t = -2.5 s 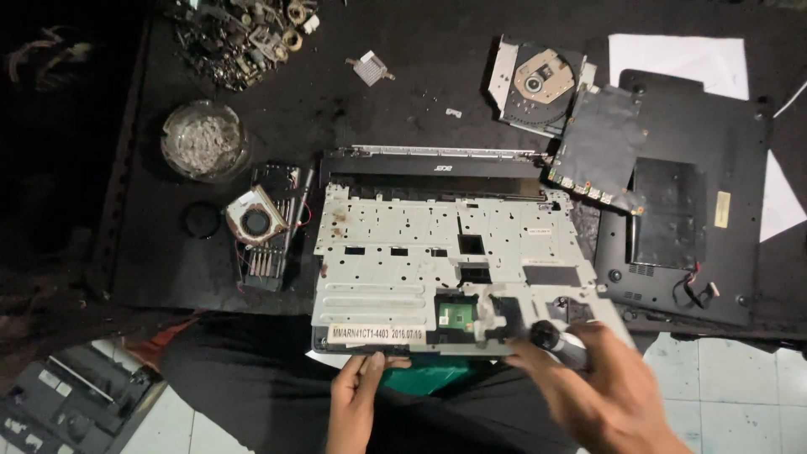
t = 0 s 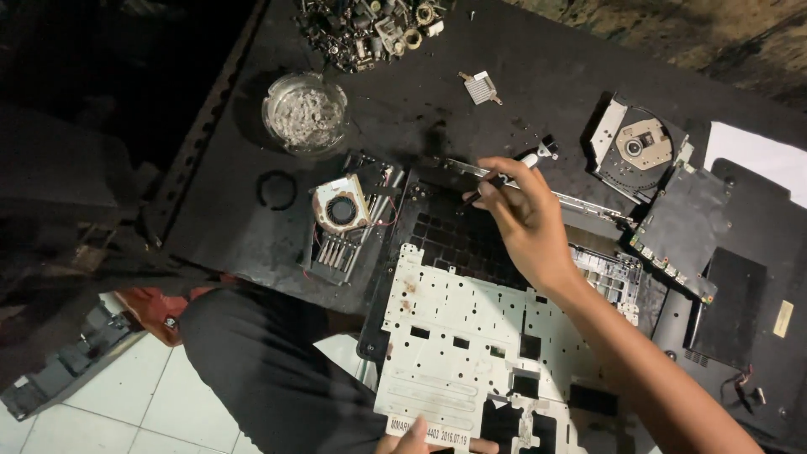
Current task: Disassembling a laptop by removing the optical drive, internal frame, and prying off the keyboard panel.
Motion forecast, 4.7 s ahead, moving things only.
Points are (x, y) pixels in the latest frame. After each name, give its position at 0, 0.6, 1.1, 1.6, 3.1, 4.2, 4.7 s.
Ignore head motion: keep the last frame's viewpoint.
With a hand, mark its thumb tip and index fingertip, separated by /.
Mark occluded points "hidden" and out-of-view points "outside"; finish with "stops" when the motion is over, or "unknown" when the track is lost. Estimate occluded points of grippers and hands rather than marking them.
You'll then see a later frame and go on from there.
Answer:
silver perforated metal keyboard plate: (489, 366) (498, 345) (504, 343) (512, 342) stops
black and silver screwdriver: (514, 169) (529, 171) (672, 151) (768, 158) (801, 291) outside outside
left hand: (417, 415)/(466, 391) (420, 394)/(433, 375) unknown
right hand: (485, 189)/(479, 164) (504, 187)/(500, 161) (657, 145)/(662, 129) (744, 151)/(754, 132) (801, 289)/outside (802, 293)/outside outside

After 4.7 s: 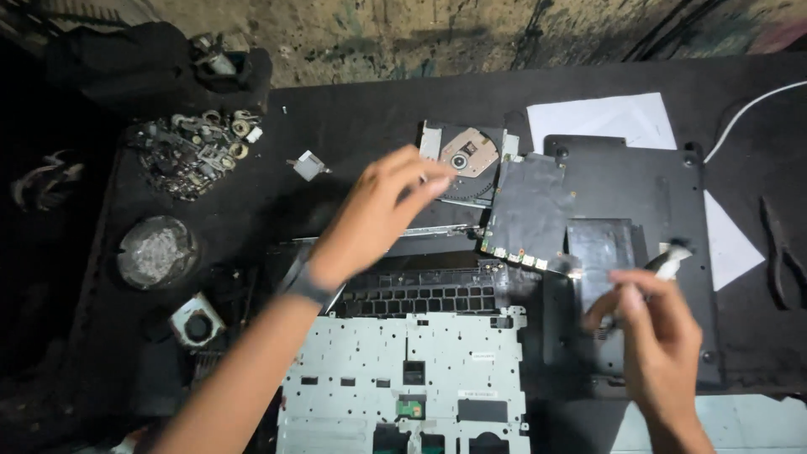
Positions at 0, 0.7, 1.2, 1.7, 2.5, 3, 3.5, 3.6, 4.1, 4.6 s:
silver perforated metal keyboard plate: (403, 391) (408, 392) (434, 393) (709, 308) (615, 288) (593, 294) stops
black and silver screwdriver: (649, 277) (554, 441) hidden hidden (646, 429) outside outside (511, 435) (467, 409) (468, 405)
black Acer laptop chassis: (397, 338) (397, 338) (397, 338) (395, 342) (367, 347) (371, 344) (375, 340) stops
left hand: (441, 191)/(450, 183) outside unknown
right hand: (632, 293)/(621, 280) (520, 453)/outside outside outside/(745, 448) (652, 413)/(647, 431) outside outside/(541, 434) (501, 452)/(509, 410) (436, 421)/(444, 416) (437, 419)/(444, 415)

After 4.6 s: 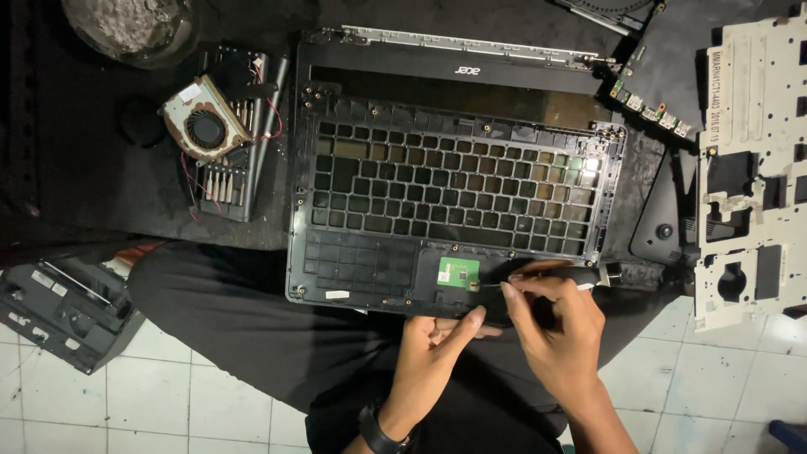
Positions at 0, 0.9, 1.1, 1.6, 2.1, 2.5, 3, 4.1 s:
black and silver screwdriver: (555, 279) (556, 298) (563, 298) (564, 294) (559, 282) (553, 285) stops
left hand: (483, 312)/(503, 327) (468, 309)/(425, 343) (463, 308)/(427, 342) (463, 306)/(426, 339) (461, 305)/(424, 343) (463, 305)/(424, 356) (472, 297)/(438, 339) (471, 297)/(473, 299)
right hand: (509, 288)/(520, 285) (510, 299)/(522, 303) (512, 300)/(525, 308) (515, 303)/(528, 305) (513, 284)/(522, 285) (508, 290)/(514, 291) stops

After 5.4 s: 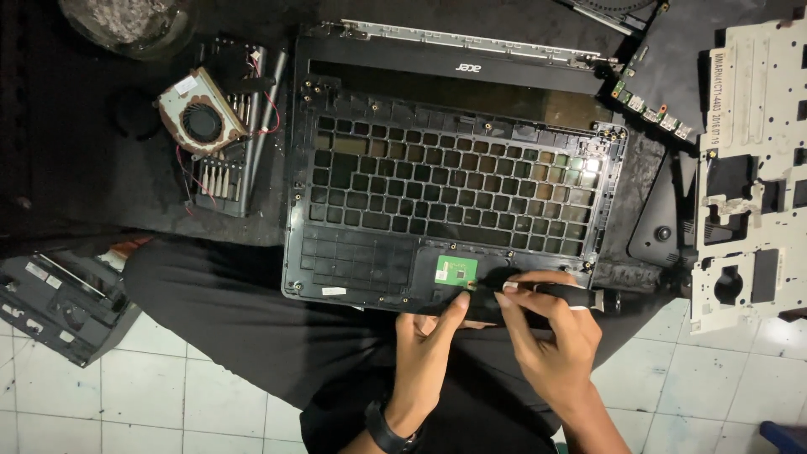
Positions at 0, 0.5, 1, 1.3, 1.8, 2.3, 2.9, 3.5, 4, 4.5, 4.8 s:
black and silver screwdriver: (552, 295) (551, 289) (526, 259) stops
left hand: (463, 297)/(413, 340) (465, 297)/(466, 278) (411, 359)/(396, 373) (426, 253)/(430, 172) (436, 261)/(433, 164) stops
right hand: (505, 290)/(513, 294) (502, 288)/(512, 290) (484, 273)/(495, 257) (478, 266)/(489, 257) (477, 261)/(488, 259) stops

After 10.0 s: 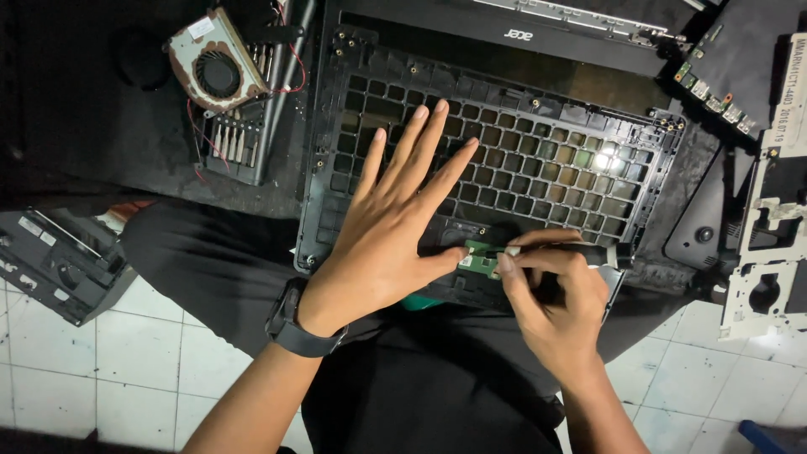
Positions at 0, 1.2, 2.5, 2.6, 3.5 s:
black and silver screwdriver: (562, 253) (563, 251) (565, 254) (563, 255) (723, 390)
right hand: (505, 257)/(522, 263) (508, 255)/(524, 260) (507, 258)/(524, 262) (508, 258)/(527, 262) (653, 406)/(640, 371)

